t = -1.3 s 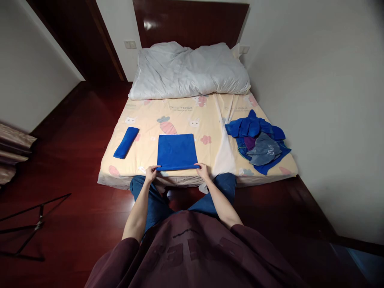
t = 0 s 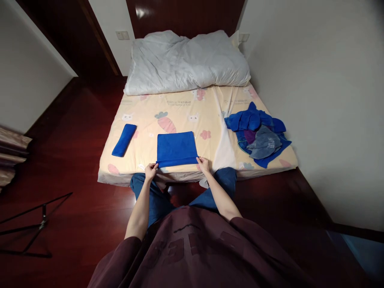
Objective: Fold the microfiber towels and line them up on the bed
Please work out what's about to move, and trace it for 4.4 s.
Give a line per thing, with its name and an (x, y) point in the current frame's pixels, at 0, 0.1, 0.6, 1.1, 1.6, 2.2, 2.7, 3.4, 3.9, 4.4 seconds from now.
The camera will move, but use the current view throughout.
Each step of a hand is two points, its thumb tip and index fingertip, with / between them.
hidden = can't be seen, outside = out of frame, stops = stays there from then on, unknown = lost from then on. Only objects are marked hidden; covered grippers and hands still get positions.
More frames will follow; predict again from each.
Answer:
left hand: (158, 164)/(157, 165) (158, 164)/(158, 165) (163, 167)/(161, 161) (168, 168)/(169, 160) (164, 166)/(169, 159) (157, 171)/(161, 166) (158, 165)/(158, 165) (159, 163)/(158, 165) (166, 167)/(168, 161) (163, 164)/(167, 158)
right hand: (197, 157)/(197, 161) (197, 156)/(197, 161) (196, 161)/(195, 156) (190, 166)/(185, 159) (192, 162)/(186, 158) (201, 167)/(196, 161) (199, 160)/(199, 162) (198, 157)/(199, 160) (194, 162)/(190, 158) (196, 160)/(190, 156)

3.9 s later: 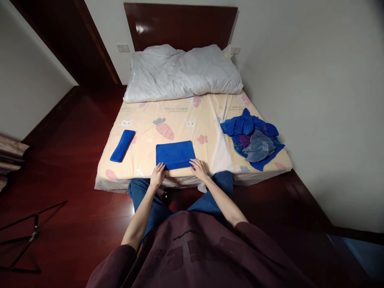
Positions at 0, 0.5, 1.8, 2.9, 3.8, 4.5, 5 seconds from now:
blue microfiber towel: (176, 155) (175, 155) (176, 161) (176, 161) (176, 161) (176, 161) (176, 166)
left hand: (164, 171)/(166, 165) (161, 169)/(166, 162) (157, 173)/(158, 169) (157, 168)/(156, 173) (165, 172)/(166, 165) (158, 172)/(164, 165) (156, 178)/(162, 169)
right hand: (192, 166)/(188, 162) (194, 164)/(188, 160) (198, 170)/(195, 165) (197, 164)/(198, 170) (188, 168)/(186, 163) (194, 168)/(187, 162) (196, 172)/(189, 167)

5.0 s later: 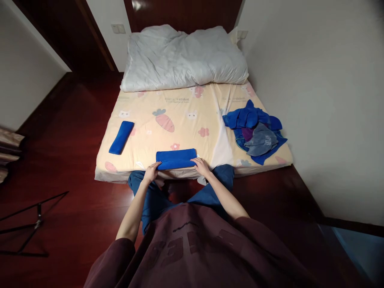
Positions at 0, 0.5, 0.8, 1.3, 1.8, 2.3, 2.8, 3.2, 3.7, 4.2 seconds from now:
blue microfiber towel: (176, 159) (176, 156) (177, 156) (176, 157) (177, 156) (177, 157) (174, 158) (176, 157) (175, 153) (148, 137)
left hand: (155, 171)/(162, 162) (158, 162)/(158, 159) (157, 158)/(157, 157) (157, 156)/(156, 157) (174, 164)/(174, 155) (170, 161)/(167, 152) (163, 167)/(159, 165) (163, 154)/(161, 159) (163, 146)/(159, 147) (139, 128)/(138, 126)
right hand: (196, 165)/(189, 160) (195, 158)/(193, 155) (195, 153)/(194, 153) (194, 152)/(195, 153) (175, 160)/(171, 152) (183, 160)/(182, 151) (190, 156)/(187, 151) (191, 156)/(189, 151) (187, 159)/(185, 153) (157, 155)/(157, 152)

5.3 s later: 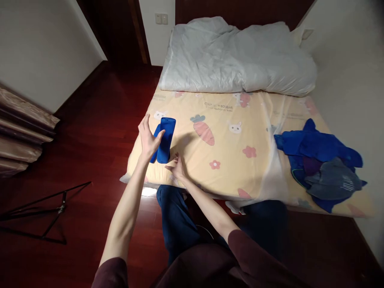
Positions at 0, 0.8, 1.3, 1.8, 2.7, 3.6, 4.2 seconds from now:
blue microfiber towel: (315, 146) (315, 146) (316, 140) (282, 145) (224, 188) (224, 200) (225, 210)
left hand: (167, 134)/(159, 120) (171, 159)/(174, 151) unknown
right hand: (166, 166)/(174, 154) (246, 211)/(241, 207) (331, 158)/(332, 153) (301, 167)/(293, 161) (237, 230)/(231, 233) (244, 246)/(237, 236) (261, 264)/(274, 275)

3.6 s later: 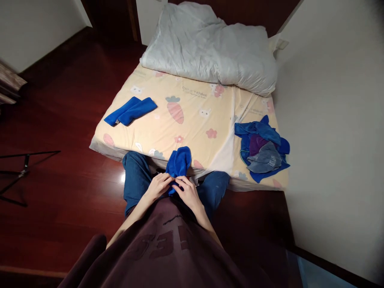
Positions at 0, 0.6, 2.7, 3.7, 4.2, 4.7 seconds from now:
blue microfiber towel: (178, 166) (176, 172) (147, 161) (190, 161) (206, 112) (194, 128)
left hand: (169, 183)/(173, 182) (163, 179)/(173, 172) (83, 135)/(92, 126) (113, 118)/(111, 119) (127, 64)/(132, 64) (137, 126)/(142, 125)
right hand: (174, 186)/(171, 180) (179, 192)/(185, 197) (244, 151)/(242, 150) (280, 164)/(277, 162) (285, 123)/(285, 122) (243, 150)/(242, 150)

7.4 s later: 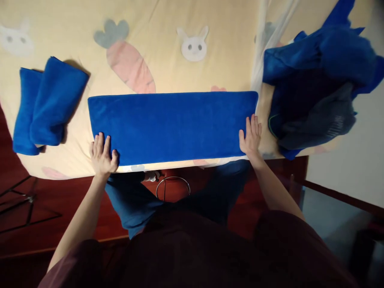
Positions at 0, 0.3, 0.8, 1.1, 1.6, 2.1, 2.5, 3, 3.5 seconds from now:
blue microfiber towel: (175, 127) (175, 126) (171, 121) stops
left hand: (118, 151)/(109, 136) (118, 151)/(108, 137) (146, 198)/(146, 182) (170, 206)/(172, 201) (185, 192)/(183, 178) (180, 173)/(184, 166) (174, 162)/(186, 154) (173, 161)/(182, 150) (174, 161)/(182, 150)
right hand: (242, 131)/(248, 116) (241, 131)/(249, 117) (228, 183)/(224, 171) (222, 203)/(215, 196) (222, 203)/(215, 195) (220, 204)/(214, 197) (220, 203)/(209, 194) (220, 202)/(211, 194) (217, 190)/(213, 183)

